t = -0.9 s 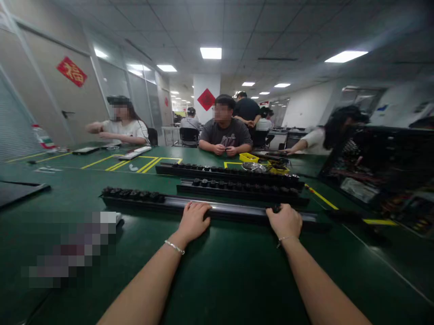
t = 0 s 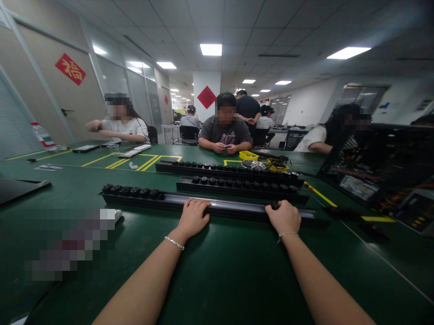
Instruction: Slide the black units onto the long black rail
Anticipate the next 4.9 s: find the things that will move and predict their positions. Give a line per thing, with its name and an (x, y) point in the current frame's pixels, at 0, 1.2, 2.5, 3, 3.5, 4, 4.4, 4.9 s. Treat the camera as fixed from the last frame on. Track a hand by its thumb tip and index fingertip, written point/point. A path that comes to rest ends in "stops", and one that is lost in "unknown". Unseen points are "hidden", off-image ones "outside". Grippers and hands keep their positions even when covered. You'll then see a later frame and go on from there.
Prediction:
small black unit: (275, 205) (279, 205) (287, 206) (290, 207) (293, 207) (294, 208) (297, 208) (301, 209)
right hand: (270, 205)/(275, 208) (274, 206)/(279, 206) (281, 206)/(288, 207) (283, 206)/(290, 208) (286, 207)/(293, 209) (287, 206)/(295, 208) (290, 208)/(298, 208) (294, 207)/(301, 210)

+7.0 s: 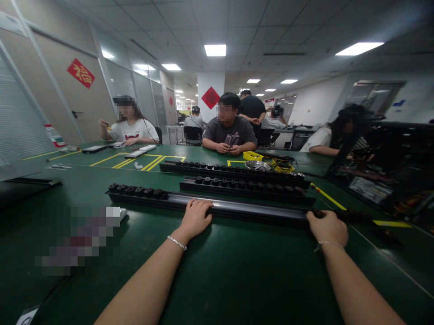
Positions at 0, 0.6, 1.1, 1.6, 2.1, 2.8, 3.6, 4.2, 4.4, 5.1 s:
small black unit: (319, 214) (323, 215) (325, 215) (328, 215) (332, 217) (339, 218) (377, 229) (373, 227) hidden hidden
left hand: (209, 214)/(214, 207) (210, 214)/(213, 207) (209, 214)/(213, 207) (209, 214)/(213, 207) (209, 213)/(213, 207) (210, 212)/(213, 207) (209, 212)/(212, 208) (207, 212)/(211, 203) (195, 201)/(192, 190) (167, 197)/(164, 192)
right hand: (308, 211)/(317, 214) (311, 211)/(321, 215) (313, 211)/(324, 214) (316, 211)/(328, 215) (320, 211)/(329, 214) (327, 212)/(336, 215) (361, 225)/(375, 230) (363, 223)/(378, 228) (346, 212)/(353, 208) (297, 211)/(294, 206)

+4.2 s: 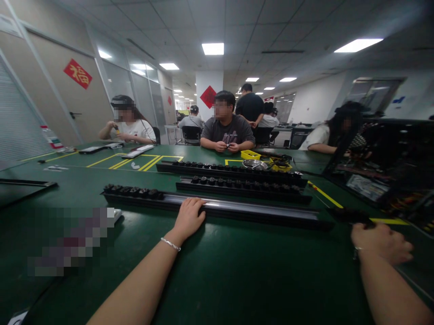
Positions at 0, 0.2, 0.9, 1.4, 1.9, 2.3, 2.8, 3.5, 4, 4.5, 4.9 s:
left hand: (202, 211)/(206, 203) (191, 201)/(188, 190) (163, 197)/(160, 192) (162, 197)/(162, 193) (164, 198)/(164, 194) stops
right hand: (359, 222)/(374, 226) (341, 211)/(349, 206) (293, 210)/(290, 204) stops

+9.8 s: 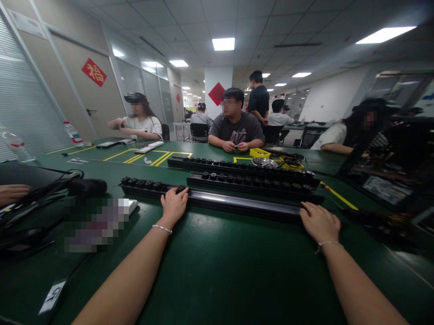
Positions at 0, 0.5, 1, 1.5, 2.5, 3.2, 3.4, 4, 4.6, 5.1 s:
small black unit: (181, 190) (182, 190) (183, 189) (185, 190) (187, 190) (188, 190) (188, 190) (190, 191) stops
left hand: (185, 194)/(187, 189) (186, 194)/(187, 189) (187, 195)/(188, 190) (188, 195)/(190, 190) (191, 196)/(192, 190) (192, 197)/(193, 190) (192, 197)/(193, 191) (195, 198)/(196, 191) (197, 199)/(198, 191) (200, 200)/(197, 191)

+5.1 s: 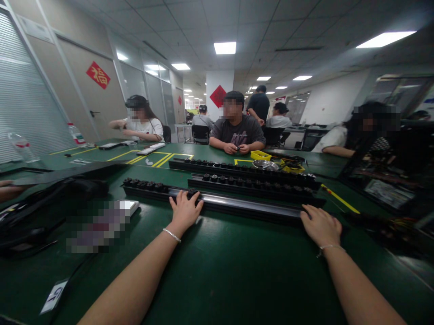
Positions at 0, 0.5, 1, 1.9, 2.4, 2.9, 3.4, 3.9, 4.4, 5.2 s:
small black unit: (193, 193) (195, 193) (199, 194) (203, 195) (205, 195) (207, 196) (209, 196) (211, 196) (211, 196) (214, 197)
left hand: (201, 201)/(198, 193) (203, 202)/(200, 193) (207, 205)/(204, 195) (209, 207)/(208, 197) (210, 207)/(209, 198) (210, 208)/(208, 201) (208, 208)/(205, 203) (208, 209)/(206, 204) (208, 208)/(205, 196) (209, 208)/(209, 198)

